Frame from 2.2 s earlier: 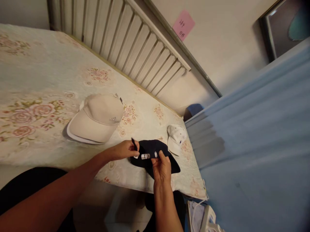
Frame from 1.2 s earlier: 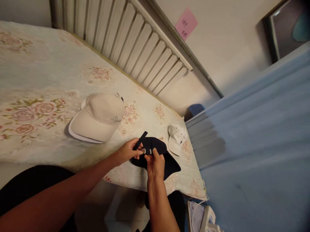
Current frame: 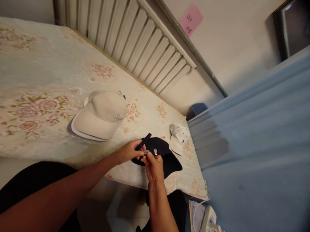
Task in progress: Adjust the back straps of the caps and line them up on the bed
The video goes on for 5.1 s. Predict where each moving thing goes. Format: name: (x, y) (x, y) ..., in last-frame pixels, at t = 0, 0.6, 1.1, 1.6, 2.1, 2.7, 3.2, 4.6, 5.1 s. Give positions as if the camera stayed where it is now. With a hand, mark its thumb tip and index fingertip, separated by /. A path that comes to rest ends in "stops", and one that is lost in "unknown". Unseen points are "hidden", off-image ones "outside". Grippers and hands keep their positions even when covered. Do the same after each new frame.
right hand: (148, 151)/(147, 151) (149, 149)/(147, 153) (146, 151)/(145, 153) (151, 152)/(153, 153) (153, 153)/(156, 153) (153, 154)/(155, 153) (151, 153)/(153, 155) (148, 153)/(149, 157) (147, 153)/(147, 156)

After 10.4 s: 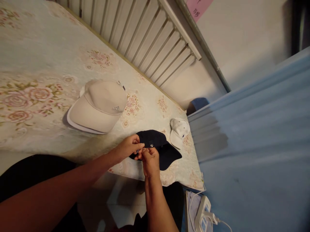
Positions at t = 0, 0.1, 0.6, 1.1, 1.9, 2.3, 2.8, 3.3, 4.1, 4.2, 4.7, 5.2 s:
right hand: (142, 149)/(141, 151) (142, 148)/(142, 150) (148, 144)/(149, 148) (149, 146)/(151, 149) (150, 144)/(152, 148) (148, 144)/(149, 147) (150, 148)/(153, 142) (152, 149)/(155, 140) (150, 147)/(152, 143) (149, 147)/(152, 144) (145, 149)/(149, 144) (145, 149)/(148, 144)

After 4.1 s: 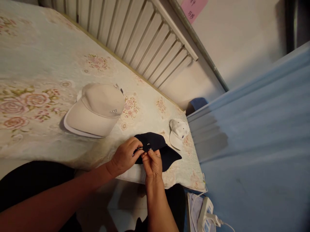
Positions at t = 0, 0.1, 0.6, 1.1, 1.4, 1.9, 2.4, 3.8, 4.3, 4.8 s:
right hand: (148, 149)/(151, 146) (148, 149)/(150, 146) (144, 152)/(147, 147) (143, 151)/(147, 146) (143, 152)/(147, 147) (142, 153)/(146, 148) (141, 154)/(145, 150) (143, 153)/(145, 150) (142, 152)/(145, 149) (138, 153)/(140, 153)

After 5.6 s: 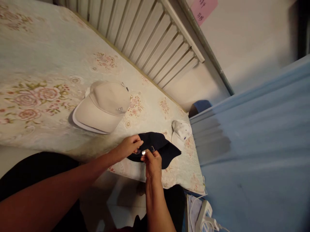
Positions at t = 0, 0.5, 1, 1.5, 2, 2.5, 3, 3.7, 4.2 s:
black baseball cap: (154, 148) (157, 153) (168, 163) (182, 168) (185, 169) (184, 167) (182, 167) stops
left hand: (143, 142)/(140, 146) (129, 140)/(127, 144) (129, 145)/(128, 148) (128, 144)/(127, 147) stops
right hand: (147, 149)/(147, 151) (160, 152)/(160, 153) (175, 159)/(172, 156) (191, 165)/(190, 161) (197, 167)/(195, 159) (196, 165)/(193, 156) (193, 165)/(191, 157) stops

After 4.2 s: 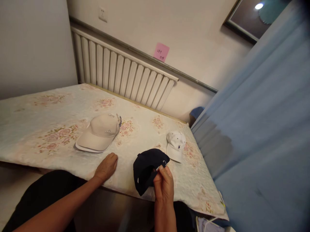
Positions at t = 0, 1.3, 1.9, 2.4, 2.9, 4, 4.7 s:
black baseball cap: (150, 168) (148, 169) (148, 169) (147, 170) (147, 170) (149, 167) (154, 163)
left hand: (116, 160)/(117, 163) (117, 159)/(117, 163) (116, 159)/(117, 163) (117, 160)/(117, 163) (117, 159)/(117, 163) (146, 189)/(140, 169) (136, 164)/(138, 155)

